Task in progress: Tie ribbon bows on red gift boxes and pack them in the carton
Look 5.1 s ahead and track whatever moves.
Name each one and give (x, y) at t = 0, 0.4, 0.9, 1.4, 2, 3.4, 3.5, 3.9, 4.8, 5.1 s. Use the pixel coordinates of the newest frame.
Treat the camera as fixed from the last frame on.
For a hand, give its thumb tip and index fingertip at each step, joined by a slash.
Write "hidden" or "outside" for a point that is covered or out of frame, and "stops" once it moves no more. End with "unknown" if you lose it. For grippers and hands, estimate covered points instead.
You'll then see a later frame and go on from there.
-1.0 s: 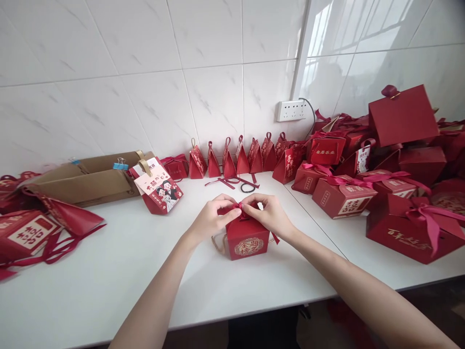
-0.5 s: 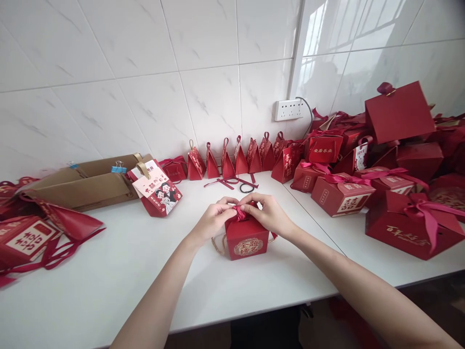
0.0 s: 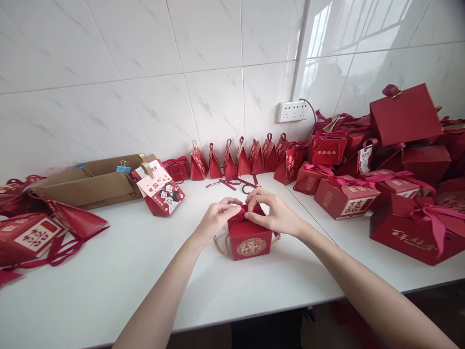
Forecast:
red gift box with round gold emblem and ribbon bow: (249, 236) (249, 235) (249, 235) (249, 235) (249, 236) (256, 235) (258, 235) (266, 237) stops
left hand: (241, 207)/(243, 219) (239, 207)/(242, 218) (238, 207)/(241, 220) (233, 217)/(230, 225) (238, 213)/(232, 219) (245, 222)/(237, 228) (247, 222)/(240, 227) (254, 222)/(250, 226) stops
right hand: (246, 213)/(251, 216) (244, 213)/(247, 214) (250, 209)/(247, 217) (256, 213)/(256, 220) (255, 222)/(253, 223) (264, 210)/(267, 210) (267, 213)/(270, 212) (272, 207)/(274, 210) (283, 220)/(276, 223) (285, 219)/(278, 222)

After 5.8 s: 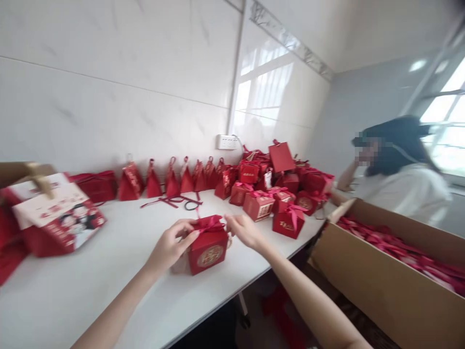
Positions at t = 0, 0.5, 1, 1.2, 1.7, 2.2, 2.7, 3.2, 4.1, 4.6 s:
red gift box with round gold emblem and ribbon bow: (208, 247) (206, 245) (212, 253) (213, 256) (213, 256) (213, 255) (209, 258) (209, 249) (251, 323) (272, 272)
left hand: (199, 231)/(193, 238) (199, 229)/(190, 238) (201, 238)/(193, 247) (200, 243)/(192, 252) (195, 233)/(197, 230) (205, 218)/(203, 224) (195, 220)/(190, 226) (234, 262)/(193, 245) (253, 332)/(267, 252) (279, 266)/(253, 227)
right hand: (223, 214)/(228, 232) (216, 225)/(228, 237) (224, 227)/(224, 237) (225, 229)/(228, 240) (232, 224)/(230, 231) (222, 213)/(225, 218) (223, 228)/(225, 226) (244, 233)/(244, 238) (296, 310)/(257, 292) (318, 286)/(292, 246)

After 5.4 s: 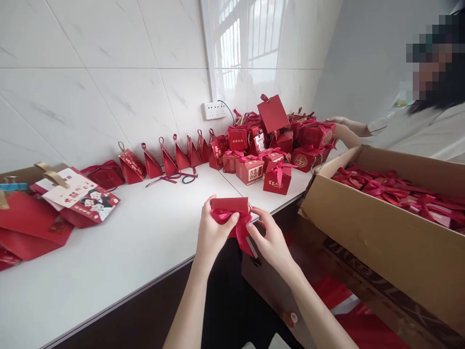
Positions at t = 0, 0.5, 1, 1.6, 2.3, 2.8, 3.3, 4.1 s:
red gift box with round gold emblem and ribbon bow: (232, 219) (237, 220) (239, 229) (242, 232) (268, 234) (305, 241) outside outside
left hand: (236, 211)/(214, 194) (231, 212)/(218, 198) (223, 211)/(222, 217) (223, 218)/(223, 224) (254, 223)/(249, 228) (301, 259)/(302, 266) (356, 216)/(351, 211) (364, 208)/(365, 191)
right hand: (247, 224)/(250, 210) (253, 214)/(257, 222) (257, 216)/(260, 223) (262, 222)/(266, 232) (268, 257)/(284, 212) (305, 277)/(344, 222) outside outside

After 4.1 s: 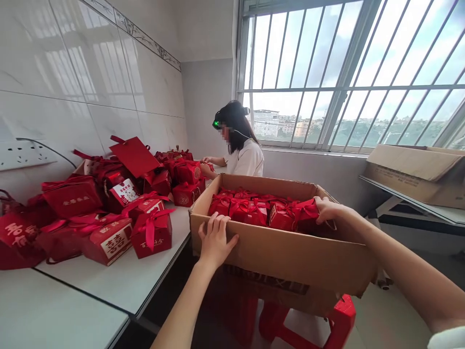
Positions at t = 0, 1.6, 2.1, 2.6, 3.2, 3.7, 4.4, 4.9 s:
red gift box with gold lettering and ribbon bow: (152, 233) (152, 233) (152, 233) (152, 233) (153, 241) (138, 259) outside outside
left hand: (233, 233)/(229, 218) (236, 235)/(232, 220) (241, 239)/(234, 221) (191, 303)/(206, 271) outside outside outside unknown

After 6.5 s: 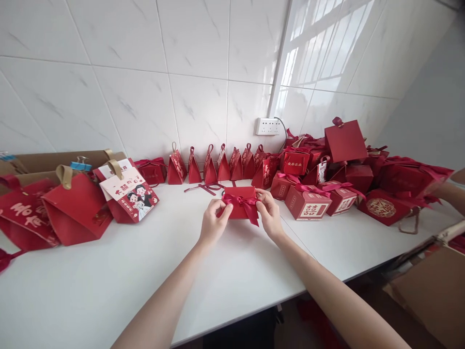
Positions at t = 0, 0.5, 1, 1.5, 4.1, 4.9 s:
left hand: (230, 204)/(225, 214) (238, 208)/(233, 215) (239, 215)/(238, 226) (235, 224)/(233, 228) unknown

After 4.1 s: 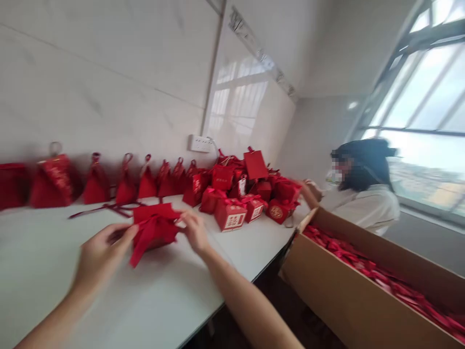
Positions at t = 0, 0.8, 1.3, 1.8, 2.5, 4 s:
right hand: (180, 214)/(180, 224) (176, 220)/(179, 228) (174, 220)/(178, 228) (172, 219)/(176, 225) (159, 243)/(171, 208) (159, 245)/(178, 205)

